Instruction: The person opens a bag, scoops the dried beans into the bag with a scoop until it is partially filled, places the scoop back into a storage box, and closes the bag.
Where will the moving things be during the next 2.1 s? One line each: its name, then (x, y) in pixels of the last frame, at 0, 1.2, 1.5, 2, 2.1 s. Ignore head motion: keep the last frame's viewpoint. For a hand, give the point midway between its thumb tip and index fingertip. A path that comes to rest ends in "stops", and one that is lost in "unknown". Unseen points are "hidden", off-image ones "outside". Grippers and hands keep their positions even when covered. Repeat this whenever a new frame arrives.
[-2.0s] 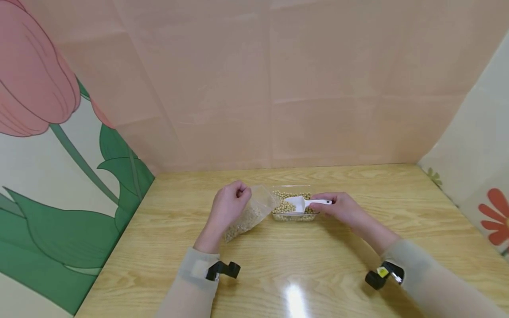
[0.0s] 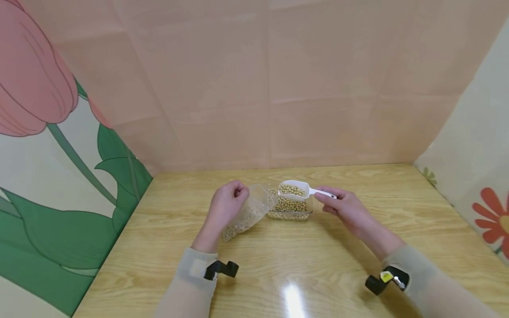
white plastic scoop: (301, 190) (278, 192) (277, 191) stops
right hand: (325, 193) (300, 189) (297, 189) stops

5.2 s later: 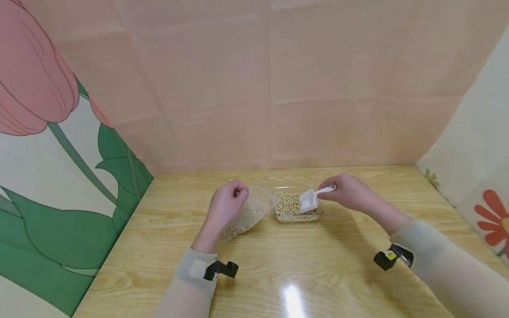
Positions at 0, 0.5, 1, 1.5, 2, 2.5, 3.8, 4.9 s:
white plastic scoop: (313, 199) (304, 201) (297, 202) (295, 200) (298, 196) (301, 189) (275, 192) (294, 184)
right hand: (328, 194) (323, 199) (316, 202) (315, 201) (320, 198) (326, 192) (294, 192) (316, 184)

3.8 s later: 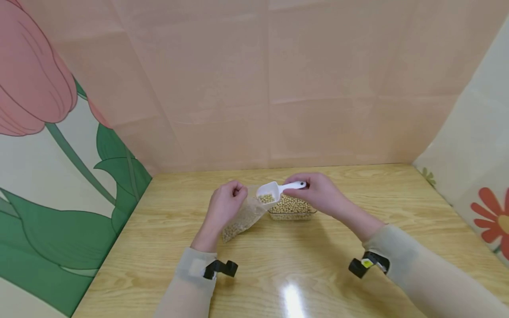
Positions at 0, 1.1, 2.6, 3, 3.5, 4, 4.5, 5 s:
white plastic scoop: (274, 192) (293, 183) (314, 189) (312, 191) (308, 195) (303, 199) (295, 201) (290, 202)
right hand: (293, 191) (315, 183) (332, 185) (328, 187) (322, 191) (320, 195) (313, 199) (308, 201)

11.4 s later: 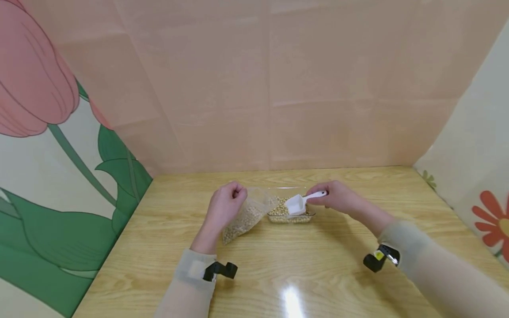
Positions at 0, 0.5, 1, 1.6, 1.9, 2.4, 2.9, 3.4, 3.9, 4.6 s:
white plastic scoop: (300, 203) (293, 204) (292, 204) (298, 202) (302, 197) (303, 190) (289, 191) (283, 190) (285, 191) (317, 193)
right hand: (316, 199) (310, 203) (310, 204) (317, 203) (325, 197) (324, 190) (308, 188) (301, 188) (304, 186) (328, 191)

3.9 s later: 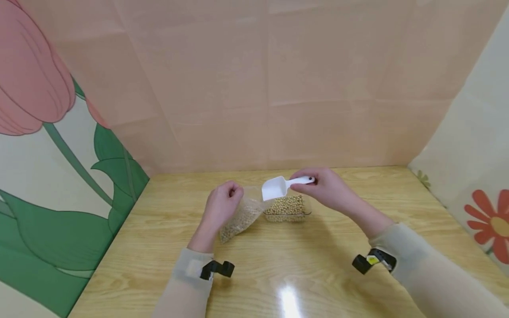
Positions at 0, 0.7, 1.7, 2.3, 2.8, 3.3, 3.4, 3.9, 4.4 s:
clear plastic zip bag: (245, 215) (243, 212) (242, 210) (242, 210) (242, 208) (242, 206) stops
white plastic scoop: (281, 187) (312, 190) (310, 205) (310, 209) (318, 213) stops
left hand: (250, 192) (246, 192) (245, 187) (245, 187) (243, 185) (241, 184) stops
right hand: (301, 186) (324, 190) (319, 202) (319, 204) (319, 191) (285, 191) (279, 191) (263, 192) (264, 192)

